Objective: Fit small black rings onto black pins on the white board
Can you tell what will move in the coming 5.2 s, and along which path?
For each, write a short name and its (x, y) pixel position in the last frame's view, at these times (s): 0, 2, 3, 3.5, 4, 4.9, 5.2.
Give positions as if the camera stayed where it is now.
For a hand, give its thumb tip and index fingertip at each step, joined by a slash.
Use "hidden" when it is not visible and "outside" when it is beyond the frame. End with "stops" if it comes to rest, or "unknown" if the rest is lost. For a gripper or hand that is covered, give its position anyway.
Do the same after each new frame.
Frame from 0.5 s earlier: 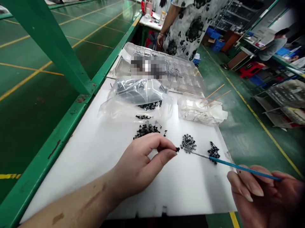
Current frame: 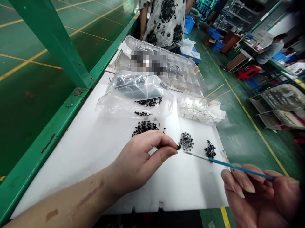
blue-handled brush: (229, 165) (248, 148) (224, 118) stops
small black pin: (179, 147) (181, 152) (177, 148) (180, 150) (183, 155) stops
small black ring: hidden hidden hidden hidden (198, 158) (186, 155) (185, 156)
left hand: (173, 147)/(175, 154) (173, 149)/(177, 156) (171, 147)/(172, 153) (174, 149)/(174, 154) (177, 154)/(179, 161) (177, 154)/(183, 158) (178, 154)/(186, 160)
right hand: (276, 174)/(263, 184) (284, 152)/(276, 166) (212, 150)/(212, 152) (192, 148)/(190, 152) (201, 160)/(199, 155) (184, 159)/(186, 155) (183, 159)/(183, 153)

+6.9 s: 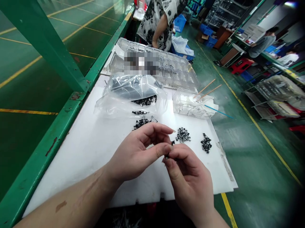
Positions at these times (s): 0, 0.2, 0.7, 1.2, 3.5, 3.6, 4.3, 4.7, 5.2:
blue-handled brush: (218, 111) (218, 111) (218, 111) (220, 105) hidden hidden hidden (224, 106) (215, 110)
left hand: (172, 145)/(174, 135) (174, 148)/(175, 138) (168, 141)/(167, 140) (166, 136)/(161, 137) (169, 143)/(166, 135) (170, 143)/(166, 136) (170, 144)/(166, 137) (166, 137)/(164, 137) (166, 137)/(164, 136)
right hand: (167, 160)/(167, 160) (166, 160)/(166, 159) (238, 117)/(238, 125) (236, 104)/(233, 110) unknown

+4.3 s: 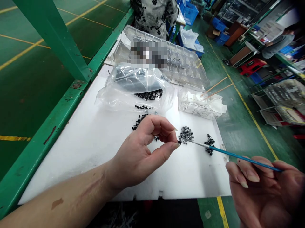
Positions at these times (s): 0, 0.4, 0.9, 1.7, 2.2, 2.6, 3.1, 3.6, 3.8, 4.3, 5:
blue-handled brush: hidden (237, 106) (225, 110) stops
small black pin: (180, 142) (180, 139) (179, 140) (180, 141) (182, 147) (183, 150) (187, 154) (203, 153) (218, 154) (219, 157) hidden
small black ring: hidden hidden hidden (187, 143) (184, 147) (184, 151) (193, 151) (197, 152) hidden hidden hidden
left hand: (177, 143)/(174, 134) (172, 134)/(170, 135) (172, 135)/(171, 134) (175, 140)/(173, 135) (176, 149)/(178, 145) (180, 152)/(186, 150) (175, 152)/(185, 156) (158, 133)/(157, 130) (154, 135)/(155, 131) (147, 136)/(155, 133) (155, 122)/(158, 121)

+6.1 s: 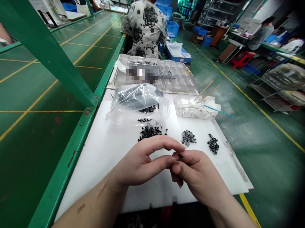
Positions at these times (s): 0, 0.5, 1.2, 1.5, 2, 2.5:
small black pin: (180, 156) (172, 157) (177, 154) (178, 152) (175, 146) (175, 146)
left hand: (178, 159)/(186, 151) (170, 146)/(174, 152) (178, 149)/(177, 151) (184, 152)/(178, 156) (174, 146)/(172, 155) (174, 143)/(172, 156)
right hand: (169, 166)/(170, 178) (170, 159)/(171, 159) (180, 159)/(176, 157) (176, 159)/(176, 161) (190, 143)/(191, 138) (232, 109)/(228, 114)

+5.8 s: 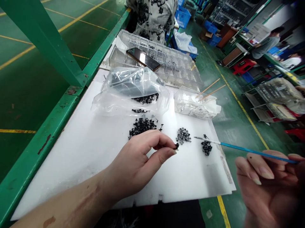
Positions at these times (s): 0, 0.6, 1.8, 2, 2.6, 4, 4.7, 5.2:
small black pin: (177, 146) (173, 145) (178, 150) (178, 152) (181, 155) (177, 165) (178, 156) (178, 154)
small black ring: hidden hidden (192, 149) (196, 155) (182, 156) hidden hidden hidden
left hand: (170, 148)/(171, 155) (168, 145)/(168, 154) (172, 150)/(173, 156) (172, 153)/(174, 159) (174, 158)/(177, 163) (174, 156)/(177, 161) (180, 159)/(178, 162) (176, 156)/(174, 164)

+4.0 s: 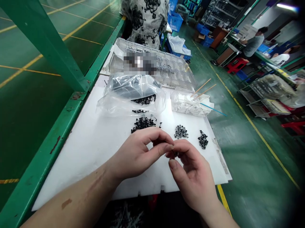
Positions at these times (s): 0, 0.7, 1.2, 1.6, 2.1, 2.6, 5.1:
blue-handled brush: (212, 109) (212, 109) (212, 109) (212, 109) (215, 103) (218, 98) hidden
small black pin: (175, 153) (175, 145) (175, 144) (172, 141) (171, 140) (172, 141) (174, 140)
left hand: (171, 145)/(174, 149) (177, 147)/(175, 150) (173, 145)/(172, 152) (170, 139)/(168, 147) (167, 138)/(166, 147) (166, 139)/(168, 148) (169, 142)/(171, 148)
right hand: (169, 157)/(170, 154) (166, 155)/(169, 152) (172, 155)/(173, 143) (226, 114)/(226, 119) (230, 102)/(229, 108) (237, 98)/(233, 104) unknown

